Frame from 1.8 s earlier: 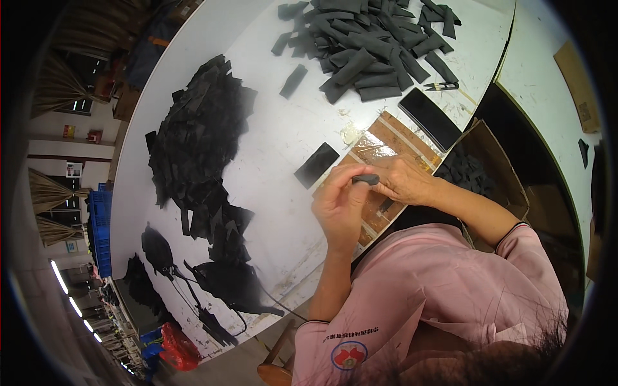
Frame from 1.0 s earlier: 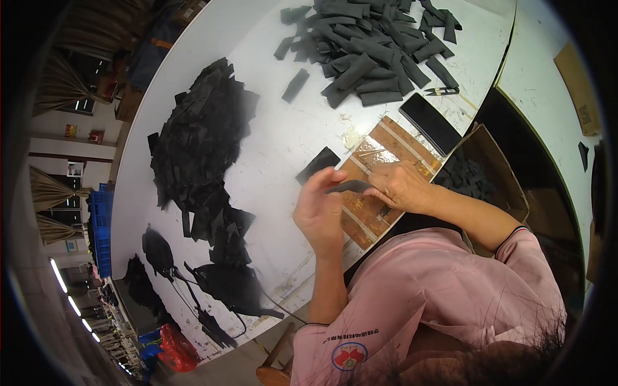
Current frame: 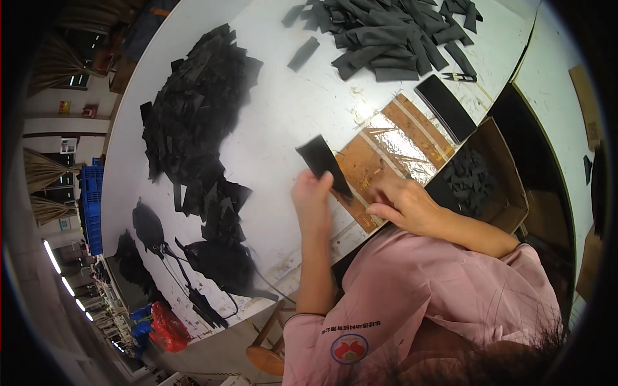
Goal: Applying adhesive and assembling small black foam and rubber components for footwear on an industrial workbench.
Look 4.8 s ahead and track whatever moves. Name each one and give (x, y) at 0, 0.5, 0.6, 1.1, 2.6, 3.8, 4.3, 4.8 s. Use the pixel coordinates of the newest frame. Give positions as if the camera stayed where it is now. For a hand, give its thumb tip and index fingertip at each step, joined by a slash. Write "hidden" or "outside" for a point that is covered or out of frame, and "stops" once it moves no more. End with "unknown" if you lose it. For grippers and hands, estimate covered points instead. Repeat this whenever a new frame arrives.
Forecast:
dark grey fabric sleeve: (374, 106) (391, 85) stops
dark grey fabric sleeve: (323, 166) (386, 225) (389, 228) (364, 214) (375, 208) (364, 163) (397, 169) (385, 163)
left hand: (331, 174)/(326, 167) (355, 206)/(363, 195) (364, 208)/(371, 202) (367, 215)/(366, 210) (368, 207)/(362, 198) (333, 154)/(338, 137) (368, 164)/(365, 153) (389, 162)/(386, 153)
right hand: (370, 207)/(378, 196) (390, 208)/(391, 203) (392, 212)/(393, 204) (378, 220)/(381, 200) (389, 207)/(392, 204) (363, 146)/(373, 158) (384, 160)/(388, 147) (382, 175)/(388, 164)

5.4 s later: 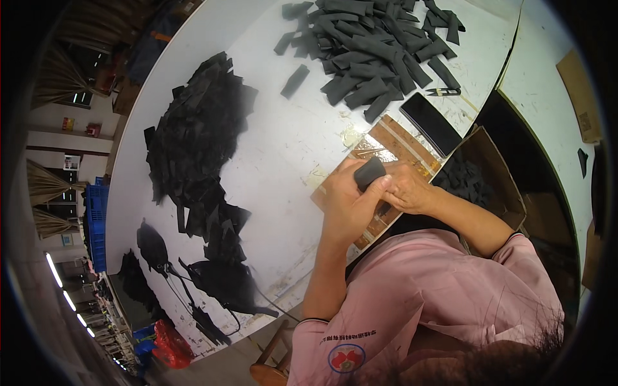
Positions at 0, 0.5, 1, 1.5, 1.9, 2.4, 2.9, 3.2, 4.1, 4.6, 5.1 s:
dark grey fabric sleeve: (369, 174) (374, 175) (352, 187) (371, 175) (374, 29) hidden hidden hidden hidden hidden hidden
bunch of black fabric pieces: (223, 228) (223, 228) (223, 228) (223, 228) (223, 228) (225, 216) (288, 194) (326, 191) stops
flat black fabric piece: hidden hidden hidden hidden hidden hidden (241, 203) (259, 198) stops
left hand: (381, 177)/(379, 178) (367, 177)/(367, 174) (331, 192)/(336, 182) (361, 180)/(359, 173) (255, 205)/(224, 211) (232, 212)/(223, 210) (279, 207)/(275, 196) (332, 204)/(318, 183) (209, 218)/(206, 212) (215, 231)/(185, 215) (205, 222)/(190, 217)
right hand: (370, 190)/(377, 189) (369, 190)/(377, 185) (368, 191)/(376, 184) (383, 184)/(390, 182) (373, 73)/(375, 80) (384, 130)/(389, 122) (388, 127)/(390, 124) (387, 126)/(390, 123) (397, 123)/(399, 121) (401, 124)/(403, 124) (404, 125)/(407, 125)

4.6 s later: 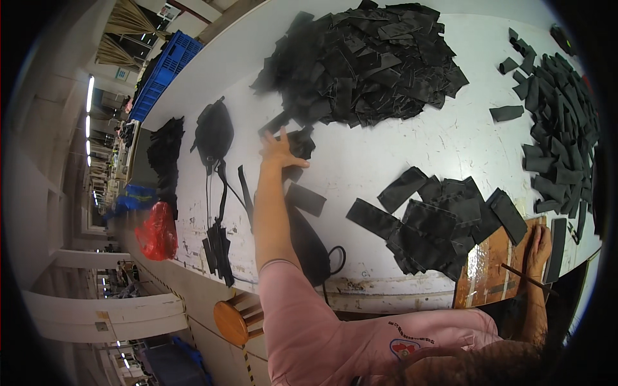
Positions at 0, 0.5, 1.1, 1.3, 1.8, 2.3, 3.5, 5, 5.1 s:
bunch of black fabric pieces: (444, 224) (444, 224) (444, 224) (444, 224) (444, 224) (444, 224) (445, 222) (466, 242) (466, 242)
small bunch of black fabric pieces: (295, 142) (291, 144) (329, 162) (412, 177) (468, 211) hidden hidden hidden hidden
flat black fabric piece: (403, 189) (403, 189) (403, 189) (403, 189) (403, 189) (389, 173) hidden hidden hidden
dark grey fabric sleeve: hidden hidden hidden hidden hidden hidden (502, 212) (485, 291) (482, 294)
left hand: (306, 169)/(281, 127) (300, 151)/(284, 133) (332, 171)/(325, 160) (401, 187)/(397, 173) (460, 228)/(451, 199) (385, 191)/(376, 179) (496, 197)/(494, 189) (454, 294)/(461, 283) (461, 297)/(471, 279)
right hand: (541, 228)/(539, 227) (541, 230)/(541, 231) (537, 226)/(538, 223) (536, 225)/(537, 224) (536, 227)/(537, 224) (536, 227)/(538, 221) (529, 228)/(533, 227) (495, 293)/(493, 288) (497, 297)/(494, 298)

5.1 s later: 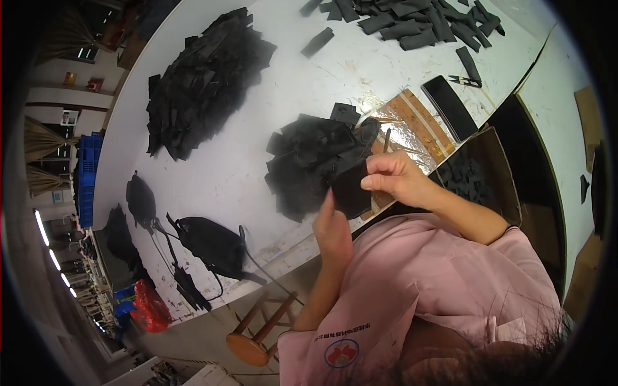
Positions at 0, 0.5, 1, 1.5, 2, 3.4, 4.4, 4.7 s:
dark grey fabric sleeve: (351, 190) (379, 210) (366, 188) (365, 189) (365, 182) (393, 147) (380, 143) (357, 143)
left hand: (334, 205)/(336, 186) (355, 199)/(354, 197) (360, 188)/(357, 184) (358, 186)/(349, 175) (358, 184)/(351, 173) (367, 142)/(366, 122) (368, 140)/(362, 118) (357, 149)/(357, 144)
right hand: (363, 184)/(367, 186) (376, 201)/(375, 193) (366, 189)/(367, 179) (374, 185)/(371, 175) (375, 174)/(379, 183) (378, 123)/(383, 137) (381, 128)/(385, 135) (383, 156)/(398, 142)

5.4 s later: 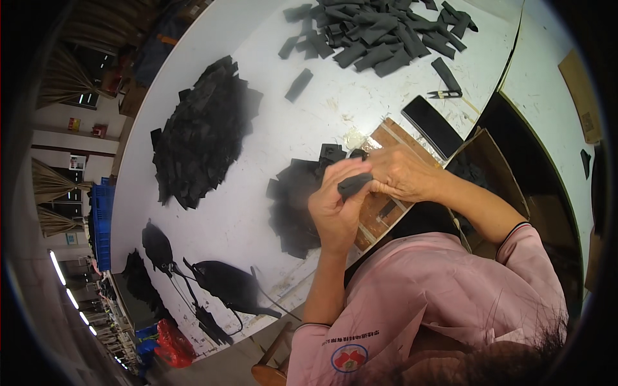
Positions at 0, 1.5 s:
dark grey fabric sleeve: (354, 184) (367, 184)

